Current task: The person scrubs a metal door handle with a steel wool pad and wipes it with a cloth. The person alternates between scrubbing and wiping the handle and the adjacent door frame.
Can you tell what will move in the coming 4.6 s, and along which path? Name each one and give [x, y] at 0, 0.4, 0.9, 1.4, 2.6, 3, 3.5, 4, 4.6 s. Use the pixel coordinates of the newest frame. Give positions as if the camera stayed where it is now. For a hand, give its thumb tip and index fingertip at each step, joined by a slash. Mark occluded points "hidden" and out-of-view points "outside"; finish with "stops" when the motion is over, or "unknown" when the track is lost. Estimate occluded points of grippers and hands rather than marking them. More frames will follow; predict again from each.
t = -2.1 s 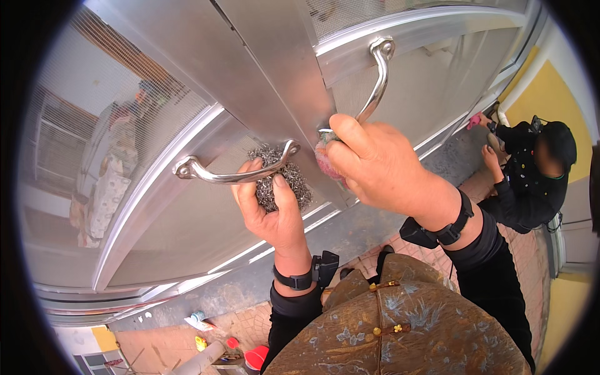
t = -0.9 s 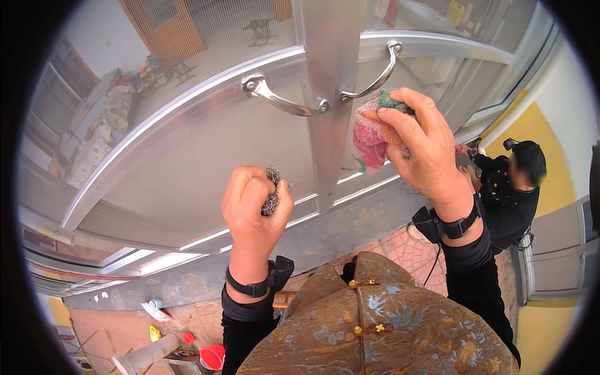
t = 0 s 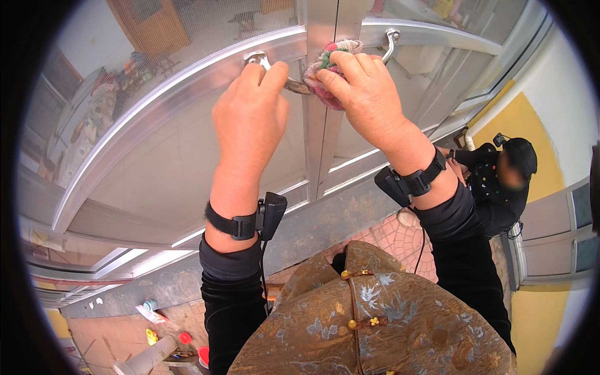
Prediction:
pink and green cloth: [328, 73] [330, 141] [306, 124] [305, 119] [307, 128] [302, 125] [304, 122] [326, 111] [337, 143]
right hand: [336, 88]/[321, 72] [335, 141]/[325, 128] [325, 116]/[323, 101] [301, 111]/[319, 101] [308, 113]/[326, 120] [307, 108]/[325, 117] [308, 109]/[325, 109] [341, 107]/[353, 104] [343, 135]/[349, 129]

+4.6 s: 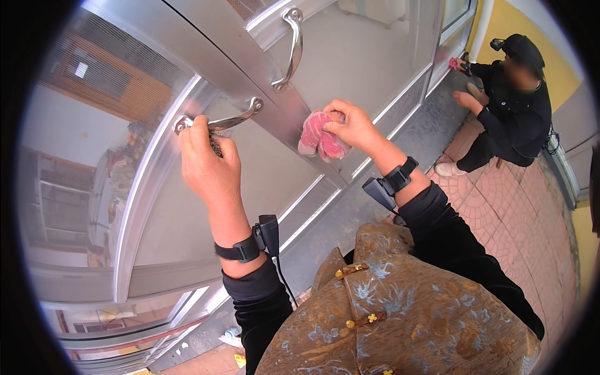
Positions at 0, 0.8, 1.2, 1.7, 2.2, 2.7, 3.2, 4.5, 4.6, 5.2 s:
steel wool pad: [216, 146] [286, 123] [289, 133] [292, 128] [300, 127] [304, 125] [311, 122] [315, 114] [317, 114] hidden
pink and green cloth: [322, 135] [341, 23] [284, 36] [320, 8] [311, 7] [285, 31] [180, 8] [195, 53] [216, 64] [162, 8]
left hand: [214, 139]/[206, 118] [288, 115]/[278, 75] [288, 120]/[276, 85] [287, 118]/[276, 80] [295, 119]/[278, 82] [303, 117]/[286, 83] [310, 119]/[295, 78] [317, 113]/[294, 72] [320, 115]/[297, 78] [324, 123]/[307, 75]
right hand: [324, 126]/[327, 116] [349, 10]/outside [282, 74]/[270, 47] [333, 8]/outside [317, 21]/outside [268, 64]/[263, 62] unknown

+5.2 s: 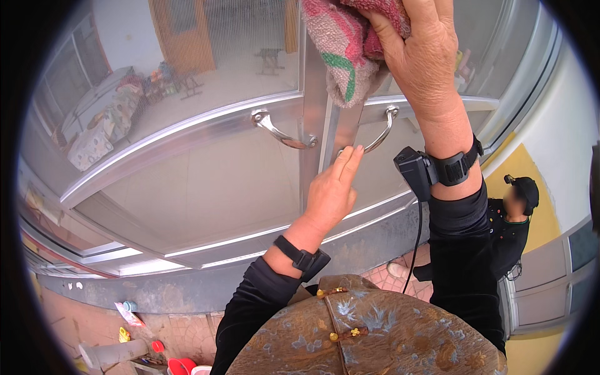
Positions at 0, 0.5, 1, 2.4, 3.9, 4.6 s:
pink and green cloth: [352, 42] [318, 122] [312, 121] [316, 91] [338, 111] [324, 216]
left hand: [345, 185]/[360, 146] [340, 181]/[345, 157] [337, 180]/[341, 173] [281, 149]/[292, 134] [281, 152]/[296, 136] [274, 151]/[290, 135]
right hand: [356, 16]/outside [326, 138]/[310, 126] [316, 135]/[310, 126] [325, 92]/[324, 73] [334, 120]/[330, 111] [320, 204]/[322, 195]

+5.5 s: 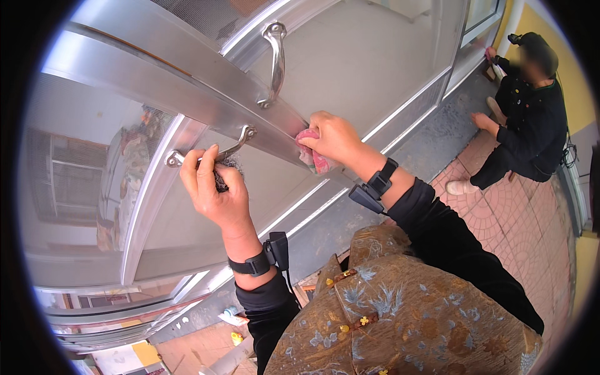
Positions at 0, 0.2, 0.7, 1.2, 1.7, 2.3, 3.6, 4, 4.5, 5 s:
steel wool pad: [225, 175] [226, 175] [224, 170] [288, 138] [298, 137] [275, 166] [232, 160] [228, 166] [232, 163] [268, 159]
pink and green cloth: [315, 152] [301, 144] [301, 146] [229, 49] [235, 72] [257, 68] [315, 114] [310, 151] [300, 129] [308, 116]
left hand: [216, 168]/[214, 146] [215, 167]/[213, 146] [212, 163]/[210, 140] [286, 135]/[286, 110] [296, 131]/[298, 111] [275, 155]/[272, 139] [228, 143]/[219, 128] [225, 150]/[217, 134] [227, 150]/[221, 133] [258, 141]/[251, 115]
right hand: [304, 141]/[315, 133] [289, 133]/[300, 123] [295, 132]/[303, 119] [234, 40]/[231, 10] [238, 76]/[233, 71] [265, 57]/[249, 46] [318, 87]/[319, 75] [306, 135]/[306, 127] [303, 124]/[294, 106] [314, 103]/[303, 82]

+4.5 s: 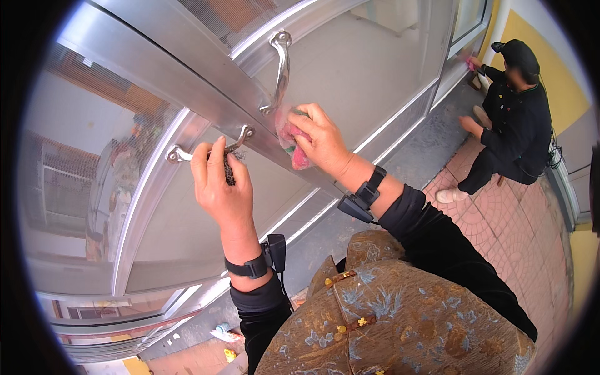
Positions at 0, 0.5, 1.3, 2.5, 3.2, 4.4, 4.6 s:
steel wool pad: [232, 169] [267, 163] [301, 135] [275, 149] [287, 166] [315, 254] [317, 251]
pink and green cloth: [294, 139] [303, 125] [295, 108] [312, 122] [318, 150] [303, 215] [305, 219]
left hand: [227, 156]/[222, 139] [257, 147]/[253, 122] [302, 131]/[298, 102] [273, 142]/[261, 113] [289, 163]/[276, 129] [315, 223]/[308, 204] [316, 221]/[312, 206]
right hand: [297, 134]/[289, 117] [308, 113]/[298, 94] [298, 126]/[284, 111] [316, 116]/[298, 96] [321, 143]/[304, 131] [311, 225]/[302, 211] [316, 239]/[304, 221]

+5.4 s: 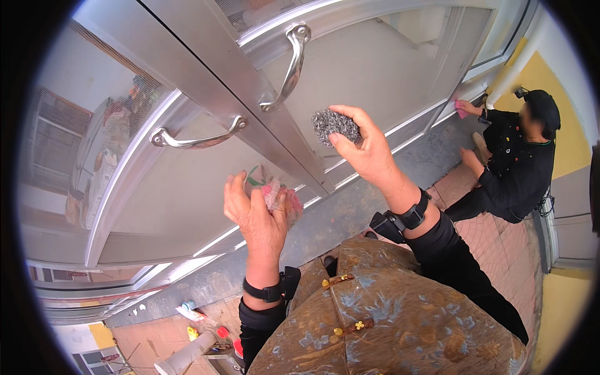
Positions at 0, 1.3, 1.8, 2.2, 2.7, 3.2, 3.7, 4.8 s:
steel wool pad: [336, 128] [309, 82] [301, 101] [299, 91] [300, 86] [300, 92] [298, 97] [298, 87]
pink and green cloth: [273, 195] [290, 149] [291, 149] [295, 149] stops
left hand: [278, 194]/[267, 189] [284, 139]/[274, 103] [285, 140]/[275, 104] [293, 137]/[279, 104] [300, 134]/[281, 99] [299, 134]/[278, 100] [297, 133]/[277, 100] [293, 134]/[276, 99]
right hand: [328, 137]/[329, 110] [303, 85]/[299, 75] [297, 103]/[293, 94] [288, 93]/[295, 85] [284, 88]/[294, 79] [286, 101]/[300, 89] [283, 100]/[301, 91] [278, 89]/[295, 79]

